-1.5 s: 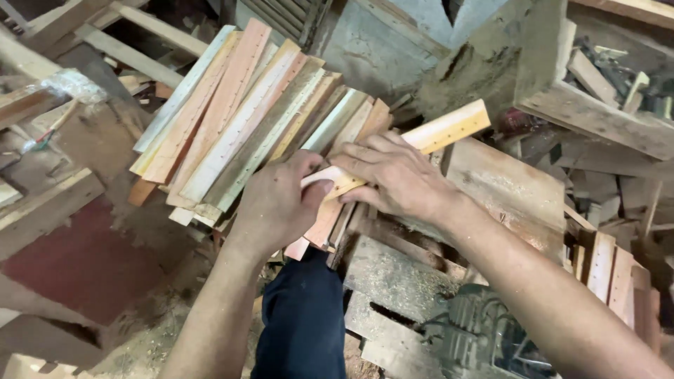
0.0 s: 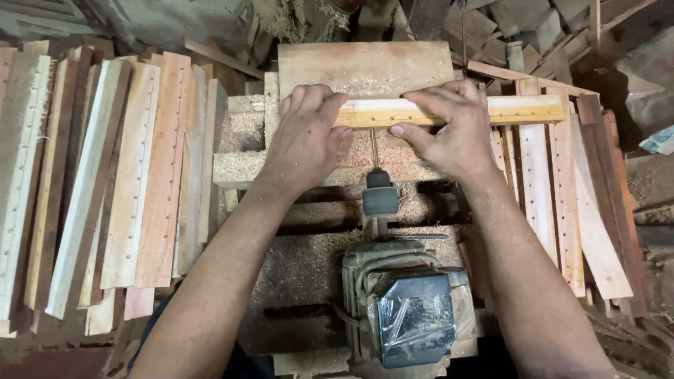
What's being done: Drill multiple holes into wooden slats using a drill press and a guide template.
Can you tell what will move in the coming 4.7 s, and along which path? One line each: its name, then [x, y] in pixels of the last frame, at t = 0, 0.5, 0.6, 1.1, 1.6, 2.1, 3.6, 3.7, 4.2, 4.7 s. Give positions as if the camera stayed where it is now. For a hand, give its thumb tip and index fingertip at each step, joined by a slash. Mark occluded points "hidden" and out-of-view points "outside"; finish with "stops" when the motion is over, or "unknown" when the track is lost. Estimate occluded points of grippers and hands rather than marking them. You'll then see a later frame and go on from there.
yellow and white wooden slat: [427, 112] [430, 116] [430, 116] [425, 113] [414, 112] [415, 113] [402, 116] [402, 117] [388, 110] [389, 113]

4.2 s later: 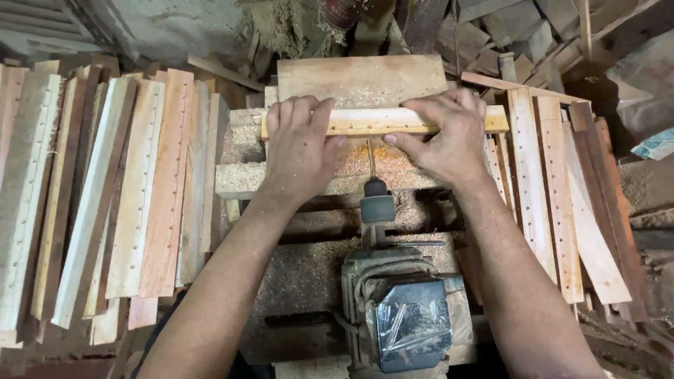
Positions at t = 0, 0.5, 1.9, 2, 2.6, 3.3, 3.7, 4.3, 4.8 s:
yellow and white wooden slat: [383, 121] [384, 125] [365, 125] [366, 127] [362, 120] [347, 126] [347, 130] [331, 124] [331, 128]
left hand: [342, 141]/[332, 108] [343, 141]/[331, 115] [342, 142]/[331, 116] [342, 142]/[331, 116] [337, 135]/[329, 111] [338, 142]/[330, 117] [339, 145]/[330, 123] [336, 137]/[330, 113] [340, 142]/[332, 119]

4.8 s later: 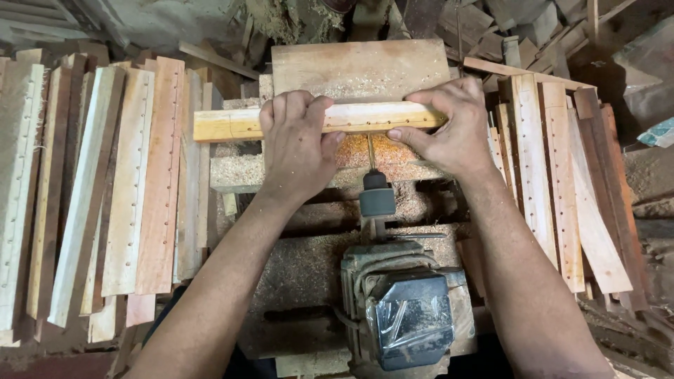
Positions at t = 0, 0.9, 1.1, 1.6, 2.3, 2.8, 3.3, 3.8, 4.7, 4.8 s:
yellow and white wooden slat: [329, 119] [313, 116] [311, 118] [309, 120] [289, 117] [289, 120] [287, 120] [269, 117] [269, 125] [268, 125]
right hand: [393, 130]/[411, 102] [389, 131]/[405, 100] [388, 131]/[405, 101] [389, 133]/[404, 103] [388, 131]/[401, 99] [388, 132]/[401, 102] [389, 136]/[401, 103] [385, 133]/[393, 95] [388, 133]/[396, 104] [389, 136]/[395, 105]

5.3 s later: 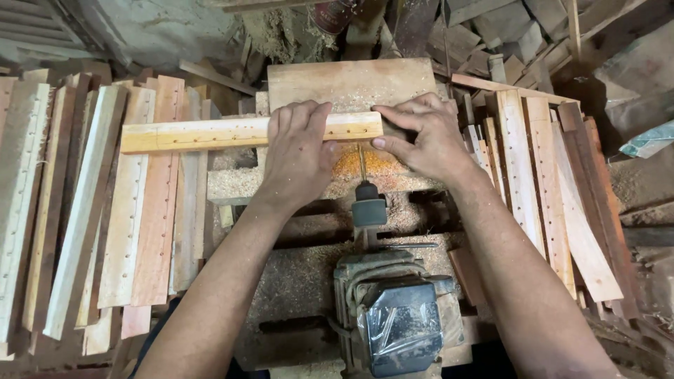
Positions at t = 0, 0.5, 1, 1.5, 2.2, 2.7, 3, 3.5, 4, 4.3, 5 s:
yellow and white wooden slat: [253, 132] [248, 133] [247, 140] [261, 130] [513, 140] [583, 175] [555, 197] stops
salmon-pink wooden slat: [160, 189] [160, 189] [160, 189] [160, 189] [160, 189] [160, 189] [160, 189] [160, 189] [160, 187] [141, 174] [386, 116]
left hand: [333, 143]/[330, 112] [337, 143]/[330, 118] [336, 148]/[329, 125] [319, 140]/[306, 104] [507, 192]/[529, 150] [550, 230]/[555, 188] [344, 179]/[332, 145] [145, 251]/[129, 255] [138, 248]/[145, 248] [135, 264]/[134, 262] [305, 144]/[300, 111]
right hand: [375, 144]/[376, 111] [375, 142]/[375, 113] [376, 145]/[373, 117] [385, 135]/[383, 102] [523, 212]/[547, 192] [554, 231]/[577, 211] [419, 178]/[431, 141] [171, 229]/[149, 205] [162, 248]/[128, 215] [129, 249]/[96, 220] [371, 142]/[359, 103]

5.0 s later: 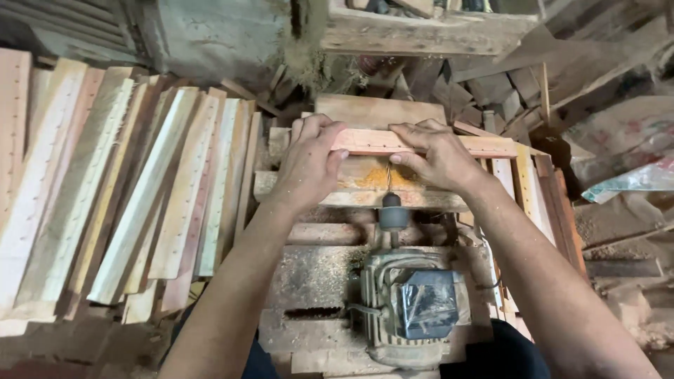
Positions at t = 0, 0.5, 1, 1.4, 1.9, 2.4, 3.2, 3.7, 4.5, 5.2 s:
salmon-pink wooden slat: [405, 143] [421, 153] [426, 154] [426, 156] [426, 159] [426, 159] [416, 155] [415, 157] [409, 152] [402, 155]
left hand: [344, 156]/[343, 129] [366, 163]/[364, 138] [367, 163]/[365, 142] [368, 163]/[366, 141] [365, 166]/[368, 143] [368, 169]/[367, 149] [366, 160]/[363, 141] [365, 165]/[362, 141] [358, 159]/[357, 139] [371, 165]/[362, 139]
right hand: [395, 161]/[389, 130] [406, 165]/[417, 141] [408, 163]/[419, 145] [405, 168]/[417, 143] [405, 171]/[418, 145] [406, 166]/[419, 150] [403, 165]/[418, 145] [402, 171]/[416, 145] [405, 162]/[420, 138] [402, 168]/[416, 142]

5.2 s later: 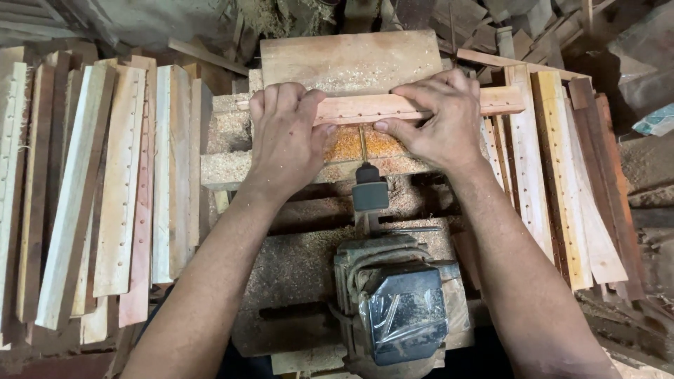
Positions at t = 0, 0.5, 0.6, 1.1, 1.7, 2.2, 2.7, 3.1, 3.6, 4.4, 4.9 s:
salmon-pink wooden slat: [382, 107] [381, 112] [381, 110] [375, 103] [373, 110] [369, 107] [356, 108] [356, 111] [345, 101] [340, 113] [326, 102]
left hand: [337, 128]/[321, 95] [340, 132]/[322, 99] [329, 130]/[321, 105] [335, 126]/[322, 88] [332, 126]/[322, 102] [330, 126]/[319, 98] [331, 127]/[320, 98] [329, 128]/[321, 104] [316, 123]/[304, 94] [330, 126]/[321, 104] [318, 122]/[304, 91]
right hand: [377, 128]/[395, 89] [379, 130]/[396, 91] [382, 126]/[398, 95] [382, 120]/[400, 89] [379, 124]/[400, 95] [381, 121]/[398, 89] [382, 118]/[402, 90] [380, 121]/[402, 95] [381, 117]/[406, 81] [383, 121]/[406, 96] [384, 120]/[403, 77]

